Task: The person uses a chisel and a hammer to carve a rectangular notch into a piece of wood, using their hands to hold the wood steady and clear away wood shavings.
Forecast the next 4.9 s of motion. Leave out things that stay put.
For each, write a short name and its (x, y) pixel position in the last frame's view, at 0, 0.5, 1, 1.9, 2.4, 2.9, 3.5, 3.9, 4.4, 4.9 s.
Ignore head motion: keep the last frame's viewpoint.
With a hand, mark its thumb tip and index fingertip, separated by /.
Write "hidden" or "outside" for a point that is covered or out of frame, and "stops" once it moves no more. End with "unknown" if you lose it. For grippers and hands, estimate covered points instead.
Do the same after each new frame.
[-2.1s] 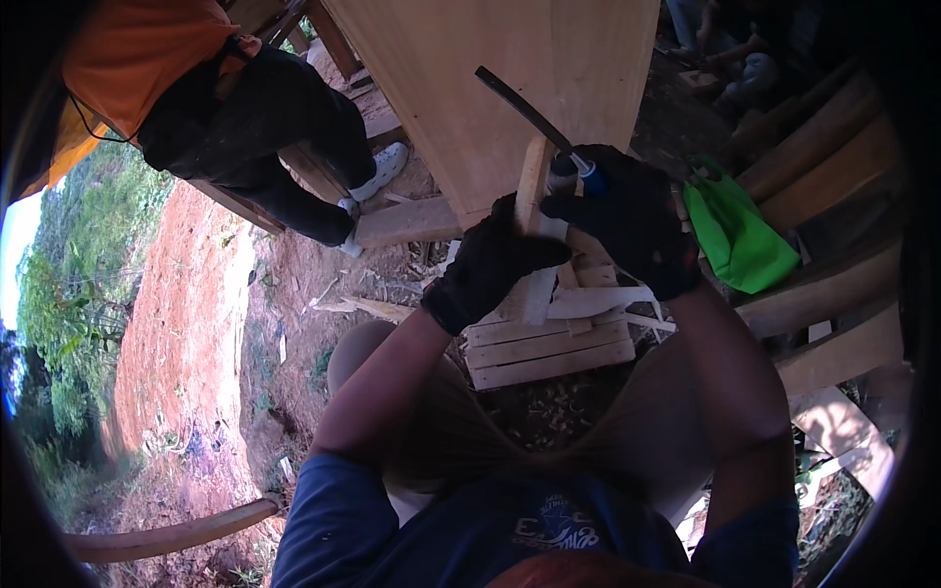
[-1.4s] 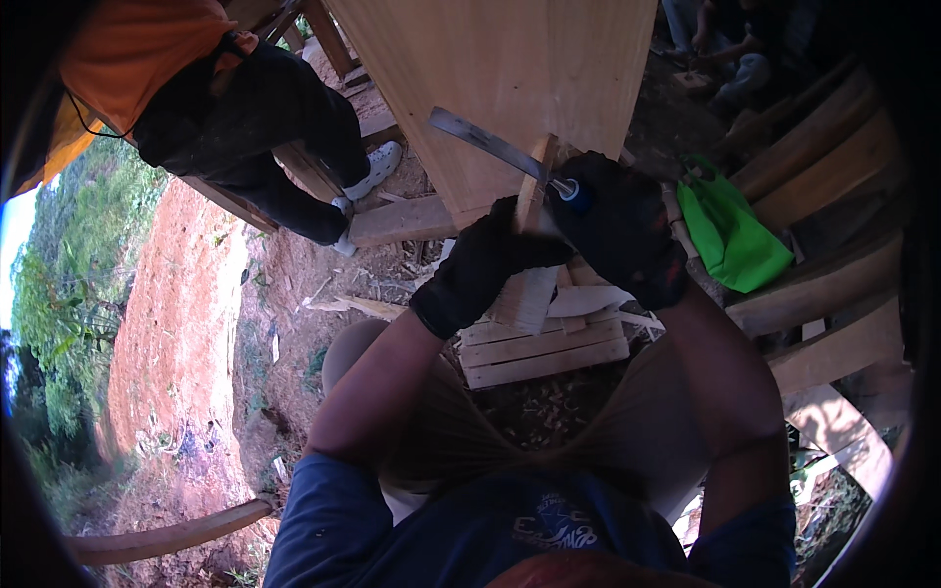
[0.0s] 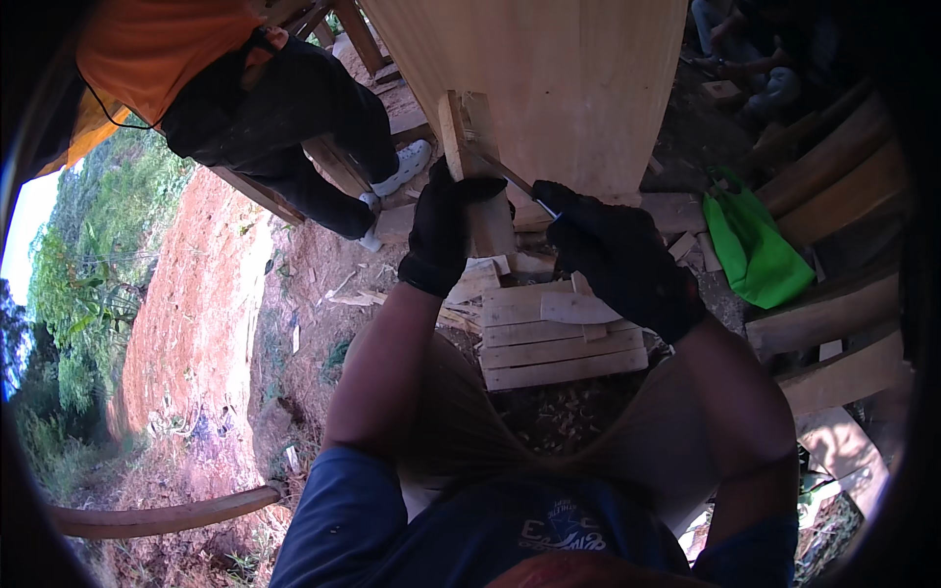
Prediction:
blue-handled chisel: (538, 201) (537, 205) (551, 192) (591, 155) (572, 179) (578, 178) (577, 172) (599, 145) (575, 162) (563, 176)
notched wooden piece: (478, 176) (487, 184) (497, 188) (539, 205) (528, 201) (522, 211) (526, 215) (515, 185) (495, 181) (478, 173)
left hand: (488, 180)/(479, 170) (518, 193)/(474, 158) (517, 200)/(483, 168) (557, 241)/(528, 177) (557, 230)/(517, 180) (546, 250)/(521, 199) (553, 251)/(544, 208) (535, 190)/(533, 182) (491, 158)/(542, 172) (487, 180)/(509, 169)
right hand: (570, 234)/(546, 186) (567, 225)/(545, 230) (571, 239)/(567, 201) (597, 196)/(592, 175) (573, 213)/(574, 210) (584, 227)/(595, 211) (591, 217)/(593, 200) (585, 189)/(592, 178) (595, 202)/(590, 171) (604, 215)/(588, 177)

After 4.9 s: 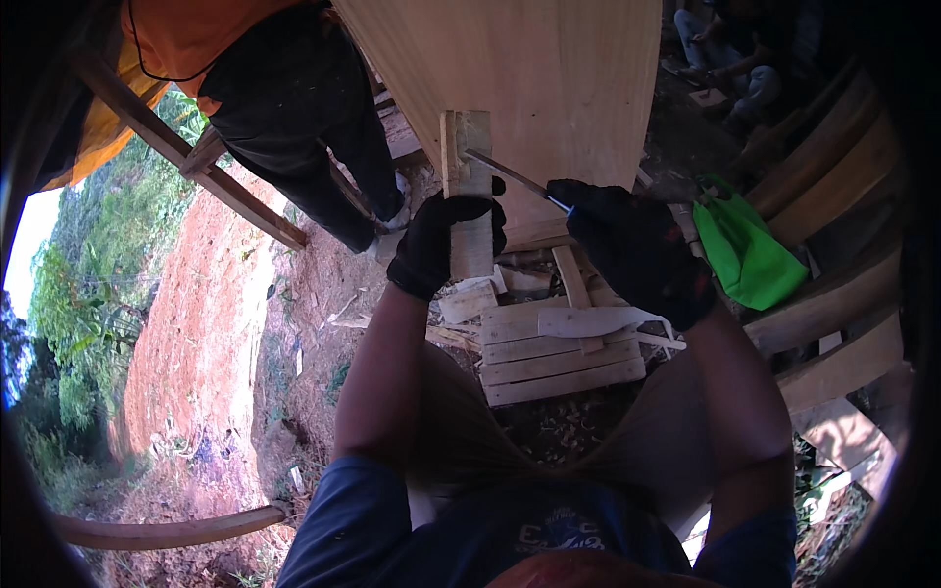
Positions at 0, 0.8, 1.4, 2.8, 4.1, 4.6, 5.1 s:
blue-handled chisel: (544, 193) (554, 170) (521, 197) (521, 223) (544, 182) (560, 173) (550, 173)
notched wooden piece: (468, 194) (460, 188) (463, 185) (473, 200) (551, 258) (553, 259) (508, 220)
left hand: (476, 200)/(497, 190) (480, 186)/(479, 189) (420, 165)/(482, 176) (442, 174)/(483, 199) (535, 216)/(570, 254) (536, 211)/(573, 249) (468, 183)/(539, 211)
right hand: (584, 226)/(567, 192) (567, 204)/(571, 193) (550, 235)/(542, 194) (537, 239)/(524, 244) (567, 226)/(576, 201) (570, 214)/(584, 204) (577, 206)/(569, 191)

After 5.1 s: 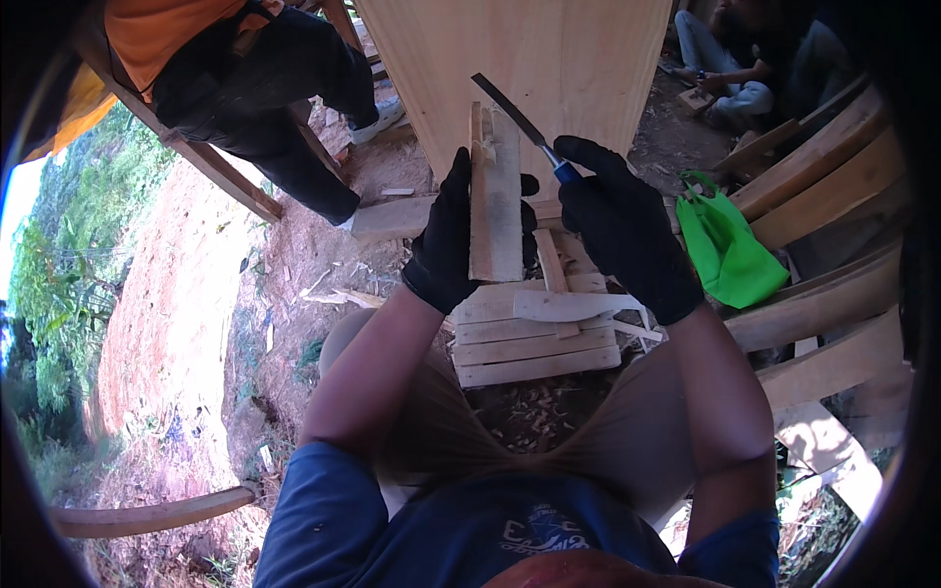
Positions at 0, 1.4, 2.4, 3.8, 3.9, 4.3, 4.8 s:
blue-handled chisel: (544, 147) (507, 198) (506, 200) (563, 214) (566, 227) (565, 291) hidden
notched wooden piece: (496, 194) (463, 183) (461, 182) (517, 234) (520, 249) (506, 319) (498, 326)
left hand: (457, 152)/(528, 186) (472, 181)/(465, 150) (457, 188)/(462, 149) (543, 253)/(537, 244) (545, 259)/(536, 256) (515, 309)/(494, 297) (502, 326)/(486, 308)
right hand: (570, 183)/(561, 167) (538, 216)/(514, 217) (529, 220)/(518, 245) (591, 220)/(580, 192) (588, 229)/(580, 202) (580, 291)/(581, 276) (579, 316)/(579, 304)

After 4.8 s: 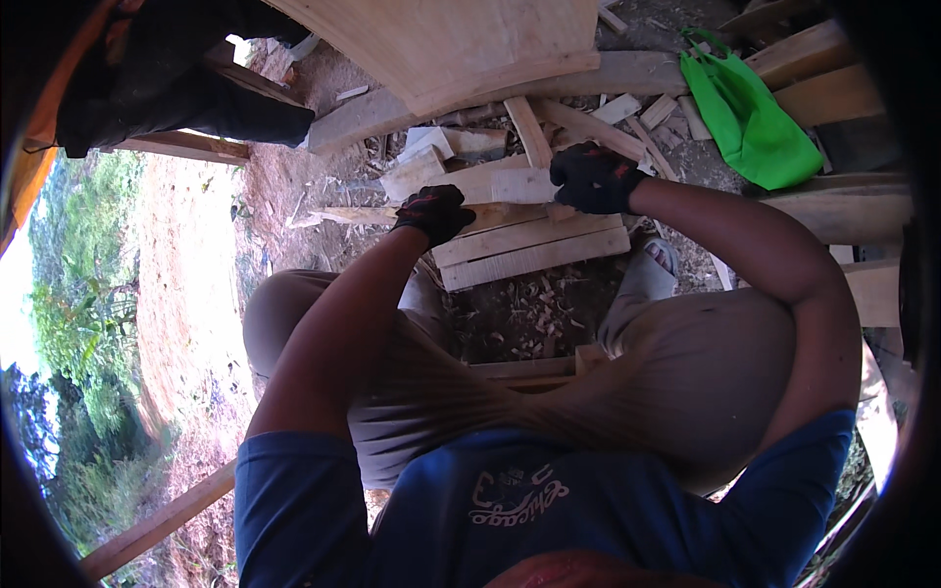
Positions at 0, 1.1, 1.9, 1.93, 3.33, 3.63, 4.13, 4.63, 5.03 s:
left hand: (477, 218)/(458, 200) (458, 211)/(456, 210) (469, 196)/(464, 197) (469, 196)/(464, 196) (469, 193)/(464, 193) (477, 190)/(467, 188) (497, 195)/(476, 173) (511, 206)/(505, 176) (475, 204)/(490, 178)
right hand: (567, 197)/(566, 182) (499, 177)/(510, 168) (507, 156)/(519, 157) (507, 156)/(519, 157) (525, 180)/(523, 163) (508, 187)/(514, 172) (491, 171)/(502, 170) (467, 173)/(484, 161) (501, 189)/(522, 187)

